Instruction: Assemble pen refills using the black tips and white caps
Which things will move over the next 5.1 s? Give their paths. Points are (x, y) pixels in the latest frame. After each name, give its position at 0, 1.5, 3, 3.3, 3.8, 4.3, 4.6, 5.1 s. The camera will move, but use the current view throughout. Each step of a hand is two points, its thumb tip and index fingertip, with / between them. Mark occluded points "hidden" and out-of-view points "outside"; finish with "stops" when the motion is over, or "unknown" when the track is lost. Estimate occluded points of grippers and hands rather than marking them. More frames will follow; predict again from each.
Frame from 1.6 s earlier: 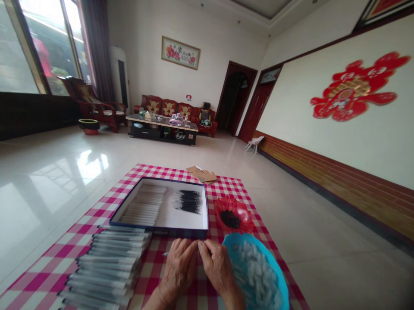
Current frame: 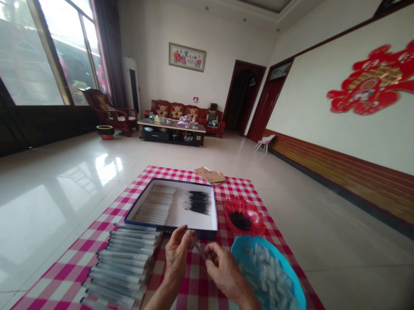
clear pen barrel: (199, 249) (212, 246) (211, 252) (209, 254) (208, 254) (208, 253) stops
translucent white pen cap: hidden hidden (229, 249) (222, 253) (221, 254) (220, 249) (222, 244) (219, 242)
left hand: (191, 230)/(188, 226) (207, 249)/(210, 245) (212, 255)/(218, 251) (211, 256)/(214, 253) (211, 255)/(213, 257) (213, 254)/(214, 256) (216, 250)/(222, 260) (216, 250)/(215, 266)
right hand: (210, 260)/(204, 256) (254, 249)/(252, 247) (230, 247)/(229, 243) (226, 252)/(223, 249) (223, 249)/(222, 253) (222, 245)/(222, 251) (226, 240)/(221, 235) (222, 235)/(219, 233)

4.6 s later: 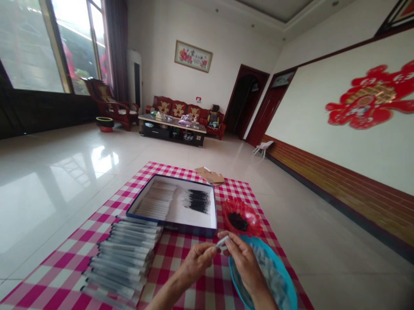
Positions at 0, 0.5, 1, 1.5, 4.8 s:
translucent white pen cap: (223, 242) (220, 240) (216, 241) (213, 241) hidden
left hand: (217, 248)/(221, 258) (217, 247)/(214, 263) (210, 249)/(214, 248) (202, 251)/(208, 239) (165, 184)/(165, 183)
right hand: (227, 239)/(221, 234) (223, 234)/(219, 231) (221, 234)/(218, 231) (219, 233)/(214, 233) unknown

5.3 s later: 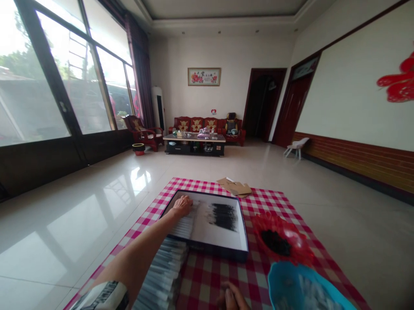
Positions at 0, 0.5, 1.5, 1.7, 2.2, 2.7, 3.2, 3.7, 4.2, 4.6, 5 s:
clear pen barrel: hidden (218, 219) (210, 251) (211, 249) (211, 250) (213, 251) (223, 263) (227, 266) stops
black ink refill: hidden hidden hidden hidden (220, 224) (222, 218) (242, 237) (247, 246) hidden hidden hidden
left hand: (194, 207)/(193, 202) (221, 217)/(222, 214) (213, 252)/(213, 241) (214, 251)/(215, 241) (214, 249)/(218, 242) (216, 251)/(218, 241) (227, 262)/(232, 251) (231, 265)/(237, 253) (232, 266)/(235, 256) (231, 265)/(235, 252) (232, 266)/(238, 253)

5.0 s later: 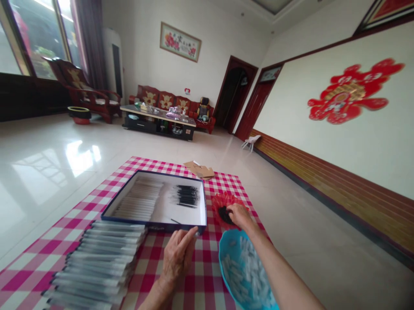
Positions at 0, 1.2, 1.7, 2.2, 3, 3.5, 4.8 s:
small black pen tip: hidden (203, 237) (202, 240) (204, 240) (205, 242) (205, 243) (213, 251)
left hand: (192, 240)/(198, 228) (195, 244)/(202, 232) (195, 243)/(201, 234) (196, 246)/(204, 239) (197, 248)/(204, 240) (197, 248)/(203, 240) (187, 234)/(191, 231)
right hand: (225, 211)/(226, 208) (206, 239)/(202, 235) (206, 240)/(202, 237) (207, 238)/(204, 249) (208, 242)/(205, 246) (210, 242)/(206, 247) (215, 247)/(210, 264)

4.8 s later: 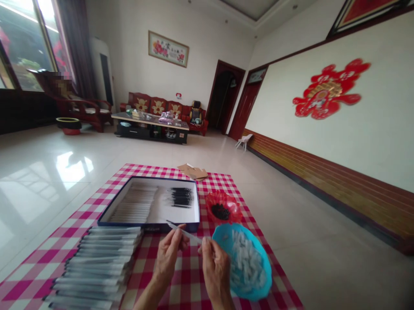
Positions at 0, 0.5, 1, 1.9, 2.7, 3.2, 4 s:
clear pen barrel: (186, 234) (183, 245) (190, 245) (189, 247) stops
small black pen tip: (205, 244) (178, 270) hidden hidden hidden hidden hidden
left hand: (181, 231)/(185, 228) (189, 234)/(191, 229) (196, 245)/(200, 234) (196, 247)/(202, 241) (194, 247)/(199, 244) stops
right hand: (206, 239)/(202, 255) (189, 262)/(185, 284) (229, 239)/(224, 238) (209, 242)/(206, 239) (209, 244)/(205, 241) (207, 245)/(205, 242) (208, 239)/(206, 247)

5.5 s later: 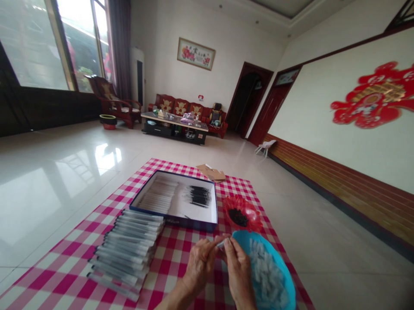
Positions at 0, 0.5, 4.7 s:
left hand: (217, 247)/(224, 239) (210, 246)/(218, 242) (204, 229)/(208, 227)
right hand: (226, 240)/(221, 238) (222, 236)/(218, 234) (201, 264)/(195, 258)

